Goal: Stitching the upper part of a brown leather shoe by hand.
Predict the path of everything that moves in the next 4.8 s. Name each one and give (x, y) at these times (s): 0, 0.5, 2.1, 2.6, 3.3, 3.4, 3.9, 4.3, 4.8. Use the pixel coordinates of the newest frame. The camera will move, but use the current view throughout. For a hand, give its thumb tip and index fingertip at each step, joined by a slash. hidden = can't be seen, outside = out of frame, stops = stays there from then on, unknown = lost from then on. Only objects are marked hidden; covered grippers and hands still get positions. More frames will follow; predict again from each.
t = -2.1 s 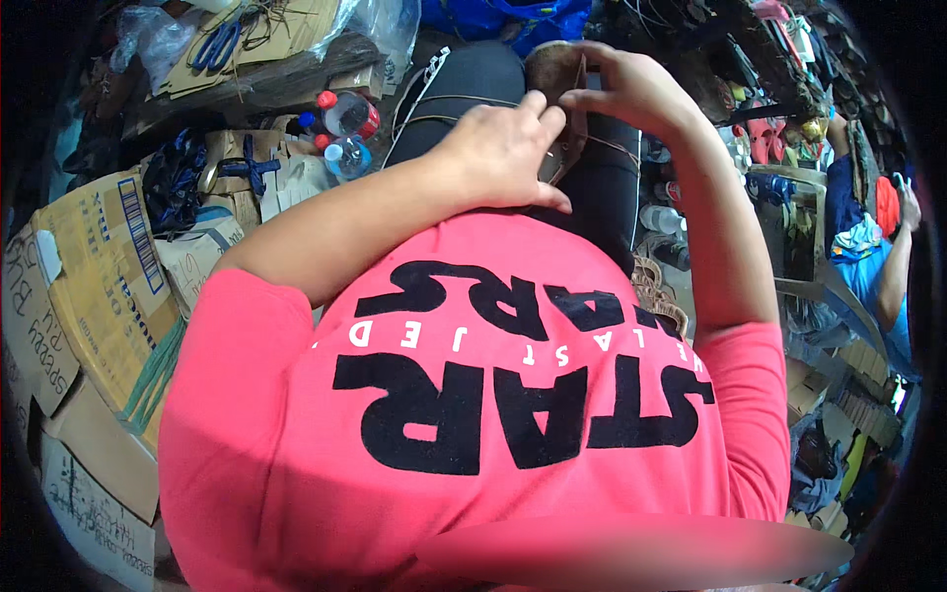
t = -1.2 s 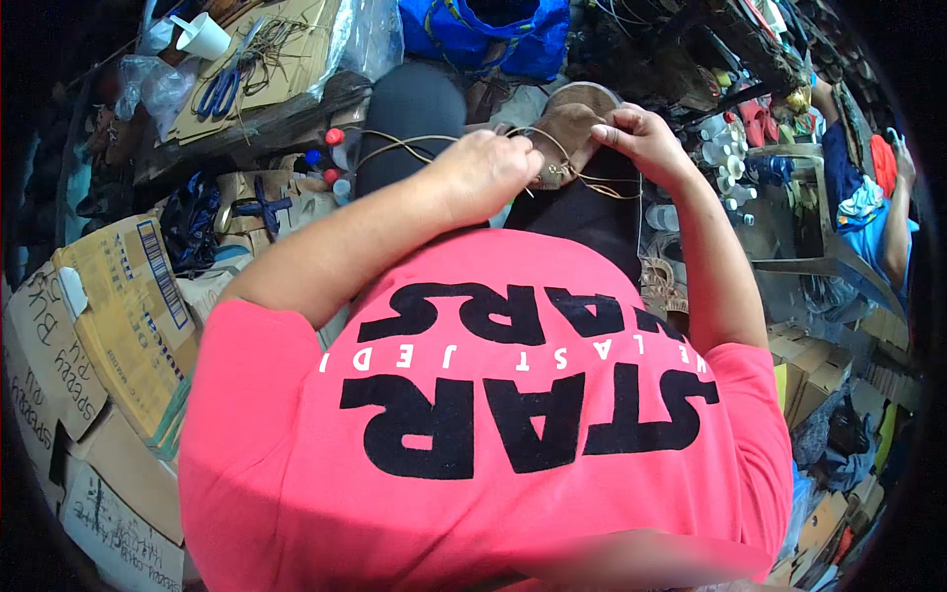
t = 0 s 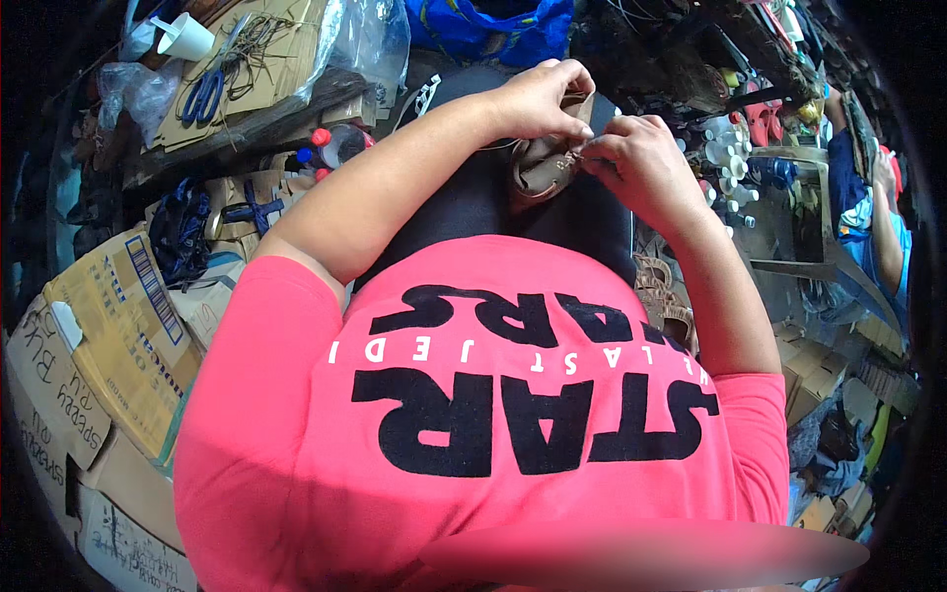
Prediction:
tan stitching thread: (577, 151) (577, 151) (528, 138) (511, 116) (569, 143) (569, 143) (571, 149) stops
stitching awl: hidden (601, 168) (592, 150) (585, 153) (588, 152) (588, 152) (588, 150) (595, 155) hidden
left hand: (585, 130)/(588, 90) (596, 139)/(593, 97) (585, 137)/(594, 132) (425, 76)/(426, 70) (540, 133)/(553, 128) (538, 132)/(551, 128) (550, 135)/(560, 133) (541, 141)/(553, 130) (557, 145)/(553, 133)
right hand: (592, 165)/(591, 154) (628, 182)/(622, 179) (603, 162)/(592, 149) (603, 171)/(590, 154) (615, 162)/(592, 145) (613, 163)/(590, 147) (610, 162)/(586, 143) (598, 166)/(589, 142) (584, 148)/(587, 146)

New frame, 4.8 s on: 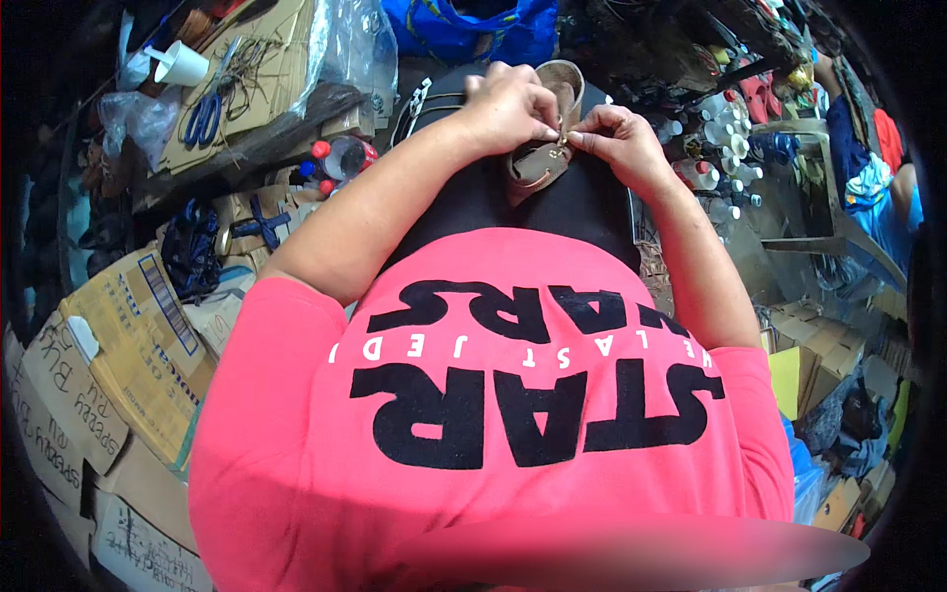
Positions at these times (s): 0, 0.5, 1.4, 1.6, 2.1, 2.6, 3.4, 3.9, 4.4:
tan stitching thread: (564, 139) (578, 144) (559, 130) (552, 120) (554, 132) (562, 131) (588, 132) (573, 137) (570, 141)
stitching awl: hidden hidden (632, 144) hidden hidden hidden (592, 125) hidden hidden
left hand: (548, 136)/(544, 126) (542, 129)/(543, 124) (424, 97)/(424, 97) (496, 40)/(494, 56) (133, 85)/(127, 80) (476, 126)/(492, 92) (562, 123)/(575, 82) (566, 133)/(568, 122) (548, 140)/(571, 132)
right hand: (575, 137)/(579, 135) (613, 164)/(619, 164) (643, 146)/(641, 143) (638, 67)/(620, 72) (766, 217)/(768, 209) (637, 172)/(638, 147) (614, 133)/(609, 121) (594, 144)/(588, 133) (597, 154)/(587, 151)

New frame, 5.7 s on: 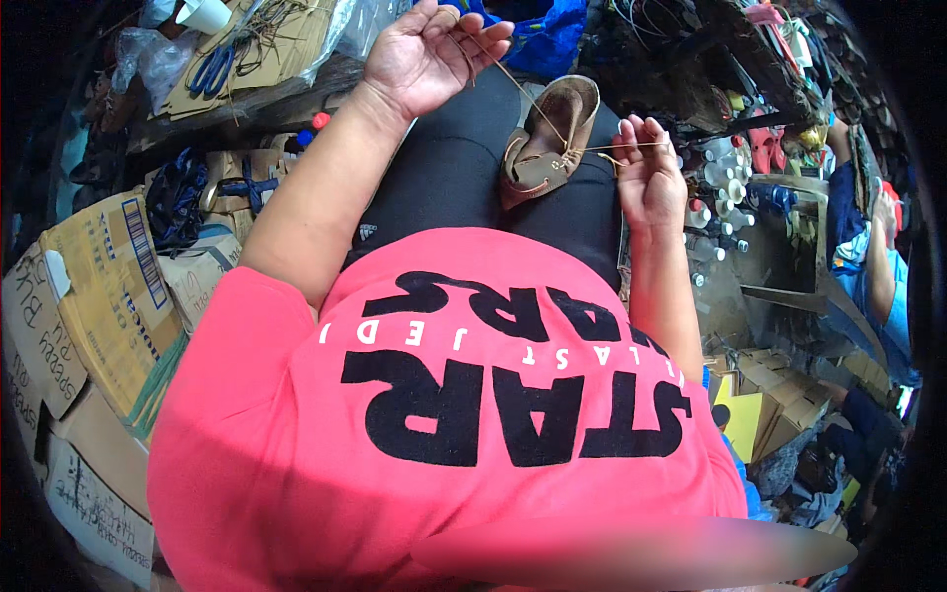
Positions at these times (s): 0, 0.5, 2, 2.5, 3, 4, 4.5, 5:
tan stitching thread: (568, 148) (564, 146) (561, 151) (562, 153) (591, 171) (591, 171) (591, 171) (583, 164)
left hand: outside/(428, 23) (397, 20)/(403, 38) (547, 134)/(541, 105) (545, 127)/(553, 98) (584, 147)/(587, 125) (575, 139)/(588, 135) stops
right hand: (666, 135)/(648, 123) (664, 199)/(658, 196) (586, 143)/(593, 140) (577, 145)/(587, 135) (578, 170)/(591, 173) (624, 183)/(607, 160) (617, 180)/(601, 160) (598, 170)/(589, 155)

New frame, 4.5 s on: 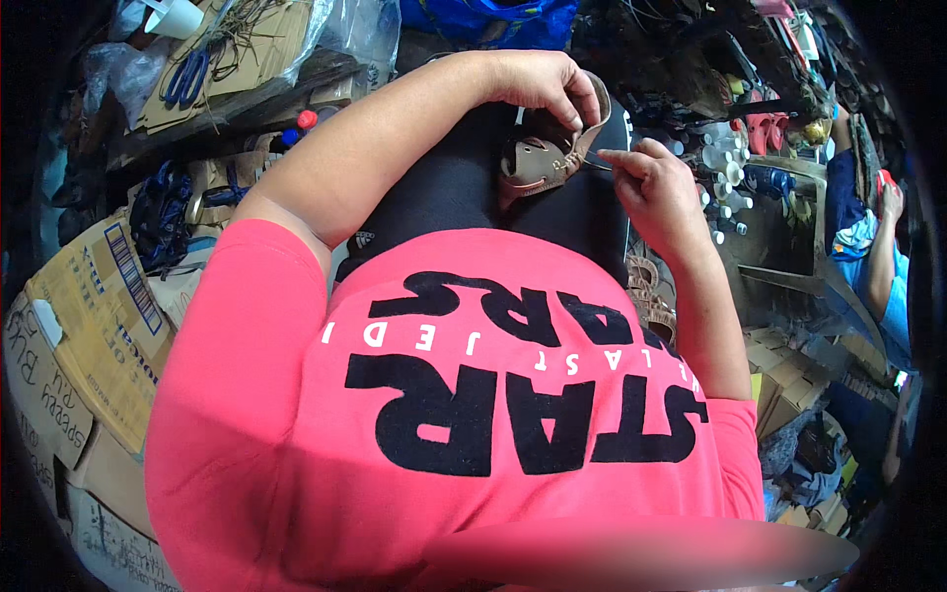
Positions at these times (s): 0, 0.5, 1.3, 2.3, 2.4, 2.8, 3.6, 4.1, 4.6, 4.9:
tan stitching thread: (595, 169) (587, 159) (556, 128) (568, 140) (569, 142) (566, 141) (582, 140) (588, 137) (560, 130) (458, 85)
stitching awl: (596, 164) (591, 148) (584, 151) (585, 147) (587, 147) (589, 149) (610, 146) (625, 149) (640, 153) (630, 151)
left hand: (576, 131)/(592, 128) (582, 134)/(593, 129) (522, 128)/(532, 125) (548, 133)/(559, 131) (546, 136)/(559, 133) (544, 143)/(553, 130) (547, 128)/(547, 122) (552, 131)/(549, 125) (423, 82)/(426, 84) (608, 145)/(600, 158)
right hand: (622, 175)/(605, 154) (601, 163)/(592, 147) (601, 177)/(585, 154) (606, 162)/(584, 142) (605, 165)/(586, 143) (589, 159)/(584, 136) (608, 166)/(613, 163) (639, 134)/(646, 127) (652, 155)/(654, 156) (623, 101)/(597, 95)

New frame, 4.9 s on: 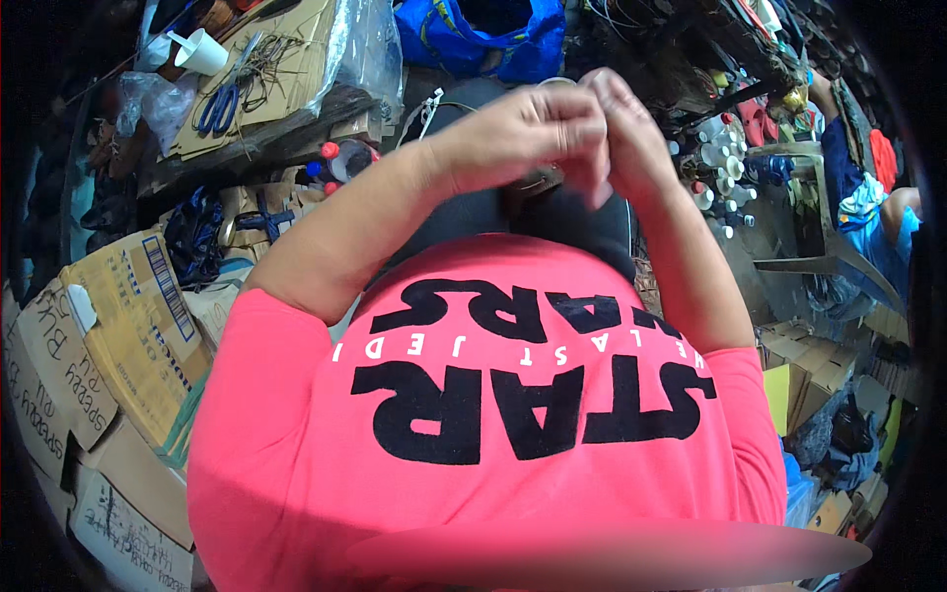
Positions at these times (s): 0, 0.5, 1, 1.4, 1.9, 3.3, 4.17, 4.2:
brown leather shoe: (539, 179) (539, 179) (539, 179) (539, 179) (544, 146) stops
tan stitching thread: (459, 107) (561, 139) (543, 140) (549, 146) (580, 152) (561, 146) stops
stitching awl: (623, 151) (607, 151) (590, 150) hidden hidden hidden hidden hidden
left hand: (585, 133)/(583, 148) (117, 126)/(109, 127) (456, 131)/(448, 133) (396, 94)/(393, 67) (565, 146)/(558, 132) (422, 104)/(409, 114) (380, 59)/(386, 88) (373, 62)/(379, 88)
right hand: (599, 98)/(577, 98) (794, 304)/(801, 293) (603, 160)/(611, 149) (670, 176)/(667, 167) (593, 147)/(587, 139) (623, 141)/(624, 145) (669, 149)/(655, 166) (667, 160)/(654, 171)

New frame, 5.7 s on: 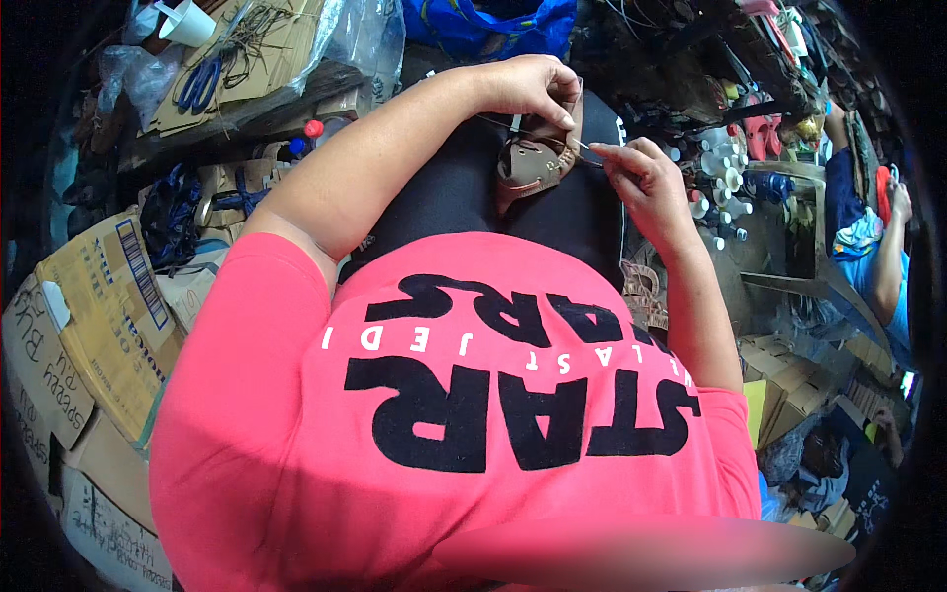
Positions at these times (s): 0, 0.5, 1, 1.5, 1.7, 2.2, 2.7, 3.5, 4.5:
tan stitching thread: (500, 124) (517, 131) (528, 136) (504, 125) (530, 131) (559, 131) (560, 138) (567, 143) (583, 147)
left hand: (570, 127)/(571, 106) (561, 128)/(580, 124) (567, 136)/(582, 124) (553, 124)/(573, 111) (495, 96)/(529, 89) (528, 120)/(537, 115) (526, 131)/(541, 128) (531, 135)/(547, 128) (544, 129)/(542, 124)
right hand: (611, 171)/(596, 151) (612, 172)/(600, 153) (610, 162)/(589, 146) (586, 158)/(580, 141) (592, 162)/(582, 145) (608, 166)/(584, 143) (610, 164)/(582, 143) (594, 167)/(579, 143) (602, 165)/(608, 164)

